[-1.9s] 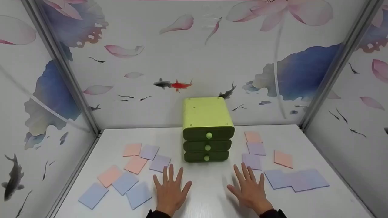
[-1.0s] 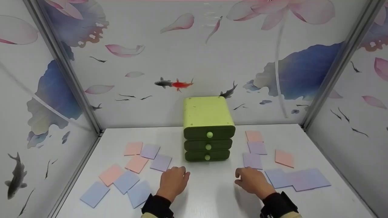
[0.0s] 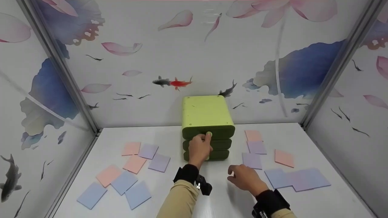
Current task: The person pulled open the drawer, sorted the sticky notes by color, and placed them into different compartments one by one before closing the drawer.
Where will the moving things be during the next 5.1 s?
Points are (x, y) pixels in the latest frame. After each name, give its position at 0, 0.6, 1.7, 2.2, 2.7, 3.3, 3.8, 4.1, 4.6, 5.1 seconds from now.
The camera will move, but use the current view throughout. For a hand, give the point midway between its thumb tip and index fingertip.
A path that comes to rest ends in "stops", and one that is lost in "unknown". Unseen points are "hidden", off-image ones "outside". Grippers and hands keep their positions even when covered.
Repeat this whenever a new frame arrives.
dark green drawer with knob: (209, 132) (209, 132) (212, 146) stops
purple sticky note pad: (252, 160) (252, 160) (252, 160) (252, 160) (252, 160) (252, 160) (252, 160) (249, 159) (247, 160) (245, 165)
left hand: (213, 136) (215, 139) (217, 160) (213, 167) (181, 168) (187, 128) (193, 128) (192, 128) stops
right hand: (231, 177) (231, 177) (235, 178) (235, 178) (243, 177) (249, 173) (255, 167) (252, 164) (247, 158) (248, 163)

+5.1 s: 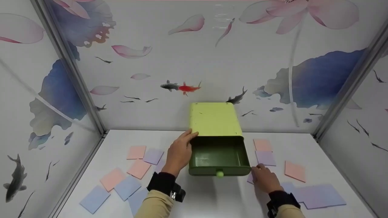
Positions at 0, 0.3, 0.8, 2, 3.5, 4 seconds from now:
purple sticky note pad: (252, 177) (252, 179) (257, 184) (250, 139) (225, 160) (224, 160)
right hand: (255, 175) (256, 179) (259, 175) (252, 132) (225, 158) (227, 157)

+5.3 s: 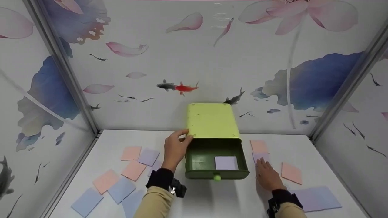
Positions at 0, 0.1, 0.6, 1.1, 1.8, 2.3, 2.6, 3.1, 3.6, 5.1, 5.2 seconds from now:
purple sticky note pad: (261, 157) (261, 158) (261, 160) (261, 164) (256, 174) (256, 175) (258, 175) (258, 152) (251, 133) (224, 162) (223, 162)
right hand: (260, 168) (258, 168) (257, 170) (257, 171) (259, 178) (262, 171) (264, 168) (265, 145) (256, 127) (227, 156) (226, 156)

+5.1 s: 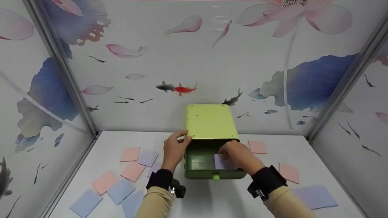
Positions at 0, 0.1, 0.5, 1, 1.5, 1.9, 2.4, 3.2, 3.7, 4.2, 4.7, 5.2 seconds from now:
purple sticky note pad: (307, 197) (307, 197) (307, 197) (307, 197) (307, 197) (307, 197) (307, 197) (305, 198) (305, 198) (300, 199) (296, 201) (292, 198)
right hand: (226, 156) (225, 156) (225, 158) (225, 153) (242, 144) (263, 153) (264, 177) (291, 182) (297, 191) unknown

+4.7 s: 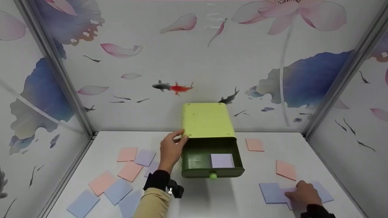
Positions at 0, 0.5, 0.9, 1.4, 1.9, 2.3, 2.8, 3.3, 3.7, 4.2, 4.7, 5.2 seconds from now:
purple sticky note pad: (293, 197) (289, 195) (282, 181) (267, 160) (255, 145) (249, 135) (230, 139) (224, 154) (221, 160) (219, 160) (219, 160) (223, 160)
right hand: (292, 193) (291, 186) (286, 172) (270, 150) (259, 133) (251, 125) (231, 131) (220, 146) (218, 152) (218, 154) (218, 154) (227, 139)

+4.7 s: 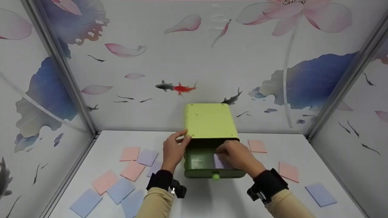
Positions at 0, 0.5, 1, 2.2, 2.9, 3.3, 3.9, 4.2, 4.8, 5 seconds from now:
purple sticky note pad: (154, 168) (154, 168) (154, 168) (164, 172) (168, 178) (170, 182) (170, 183) (171, 180) (168, 163) (167, 159)
left hand: (192, 134) (192, 133) (192, 133) (167, 171) (171, 175) (173, 178) (173, 174) (174, 171) (171, 156) (170, 151)
right hand: (220, 154) (230, 140) (234, 138) (235, 137) (235, 136) (235, 133) stops

